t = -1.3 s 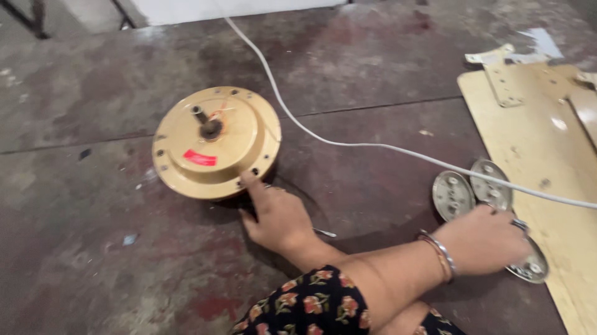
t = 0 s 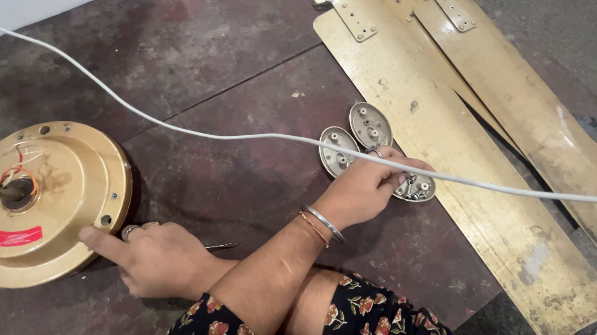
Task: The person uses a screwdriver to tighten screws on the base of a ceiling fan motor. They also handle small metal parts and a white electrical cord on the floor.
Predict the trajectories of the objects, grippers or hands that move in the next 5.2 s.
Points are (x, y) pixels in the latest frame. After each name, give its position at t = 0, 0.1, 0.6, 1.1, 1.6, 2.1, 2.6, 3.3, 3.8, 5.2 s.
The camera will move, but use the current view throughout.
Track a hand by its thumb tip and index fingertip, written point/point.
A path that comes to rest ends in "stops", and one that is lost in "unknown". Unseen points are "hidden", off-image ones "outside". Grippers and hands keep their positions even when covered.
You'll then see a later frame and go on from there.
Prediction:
gold ceiling fan motor: (33, 203) (31, 203) (43, 198) (34, 216) (28, 212) outside (1, 229) (3, 220) (5, 222) outside
black-handled screwdriver: (215, 248) (215, 248) (215, 248) (215, 248) (215, 248) (215, 248) hidden hidden hidden (6, 244)
small metal screw: hidden hidden (323, 191) (24, 281) (17, 268) hidden hidden hidden hidden hidden
left hand: (402, 178)/(432, 167) (398, 177)/(430, 169) (326, 201)/(314, 180) (29, 279)/(10, 274) (22, 270)/(4, 263) (67, 264)/(50, 263) (78, 268)/(71, 270) (82, 269)/(77, 268) (89, 268)/(82, 263) (64, 281)/(47, 263)
right hand: (124, 269)/(83, 232) (123, 268)/(82, 231) (131, 260)/(111, 211) (122, 279)/(112, 234) (112, 285)/(105, 244) (99, 286)/(106, 245) (102, 290)/(107, 252) (108, 287)/(109, 249) (106, 286)/(101, 248) outside

